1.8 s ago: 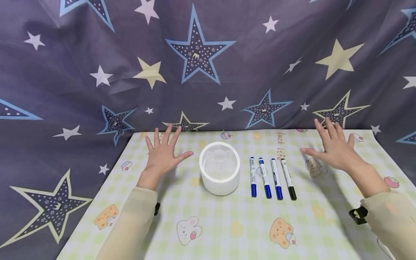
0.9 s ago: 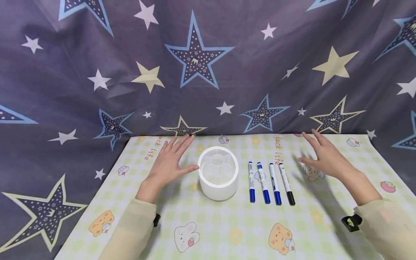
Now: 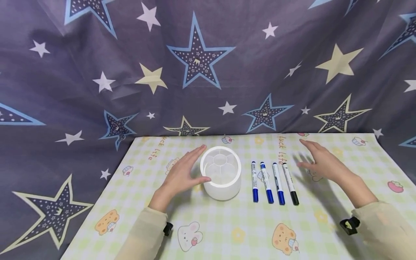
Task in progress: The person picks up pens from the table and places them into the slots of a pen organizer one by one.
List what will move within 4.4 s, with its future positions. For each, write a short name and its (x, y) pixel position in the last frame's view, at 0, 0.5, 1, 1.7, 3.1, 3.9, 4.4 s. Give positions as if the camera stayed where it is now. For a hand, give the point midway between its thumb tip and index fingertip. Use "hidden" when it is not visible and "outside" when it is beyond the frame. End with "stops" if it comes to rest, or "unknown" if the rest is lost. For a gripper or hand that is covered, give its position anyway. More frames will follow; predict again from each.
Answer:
white marker with black cap: (290, 183) (290, 183) (290, 183) (290, 183) (291, 182) (291, 177) (286, 172)
right hand: (291, 150) (289, 156) (288, 159) (284, 162) (280, 169) (281, 162) (278, 158)

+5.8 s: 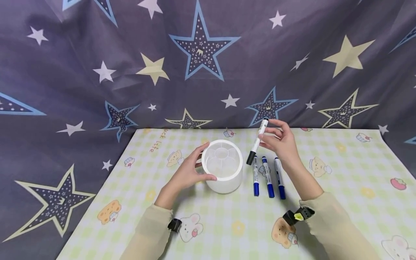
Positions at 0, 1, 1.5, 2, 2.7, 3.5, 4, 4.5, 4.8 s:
white marker with black cap: (257, 142) (247, 140) (244, 143) (238, 153) stops
right hand: (258, 129) (250, 129) (245, 135) (242, 140) (248, 141) (262, 143) (268, 144) (270, 147) (272, 148)

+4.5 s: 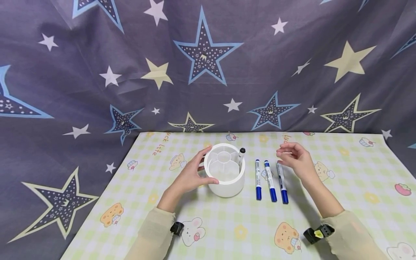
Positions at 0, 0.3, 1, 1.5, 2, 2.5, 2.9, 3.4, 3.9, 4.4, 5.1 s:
white marker with blue cap: (282, 183) (282, 183) (282, 183) (282, 183) (282, 183) (281, 181) (281, 181) (282, 180) (282, 180) (281, 177) (273, 165)
right hand: (272, 150) (274, 152) (277, 156) (276, 159) (275, 162) (273, 166) (273, 166) (274, 164) (274, 162) (274, 160) (270, 146)

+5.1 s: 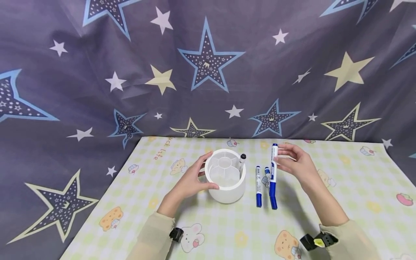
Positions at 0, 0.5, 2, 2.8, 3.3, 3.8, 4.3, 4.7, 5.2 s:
white marker with blue cap: (274, 170) (265, 155) (245, 139) (237, 155) stops
right hand: (270, 151) (264, 137) (250, 130) (241, 140) (254, 143) (266, 150) (267, 161) (265, 169) (262, 174)

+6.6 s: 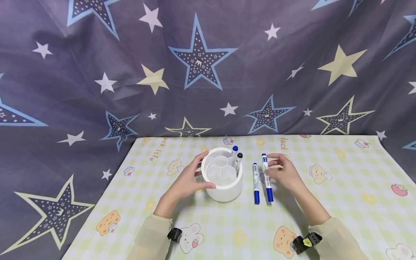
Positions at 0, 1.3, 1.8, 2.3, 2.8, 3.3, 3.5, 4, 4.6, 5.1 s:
white marker with blue cap: (267, 178) (264, 165) (260, 160) (252, 151) (239, 144) (230, 136) (227, 136) (226, 139) (223, 142) (219, 150)
right hand: (260, 162) (259, 152) (256, 147) (250, 138) (239, 131) (233, 127) (230, 128) (227, 131) (224, 135) (230, 136)

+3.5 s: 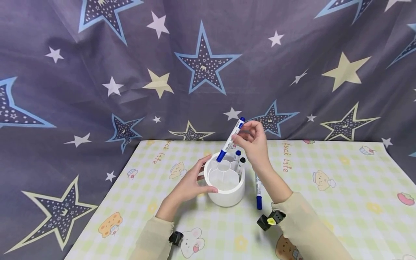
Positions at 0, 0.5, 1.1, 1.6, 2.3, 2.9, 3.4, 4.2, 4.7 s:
white marker with blue cap: (231, 139) (229, 142) (226, 146) (222, 154) stops
right hand: (233, 131) (230, 135) (227, 138) (233, 139) (248, 143) (255, 153) (257, 160) (251, 171) (250, 172)

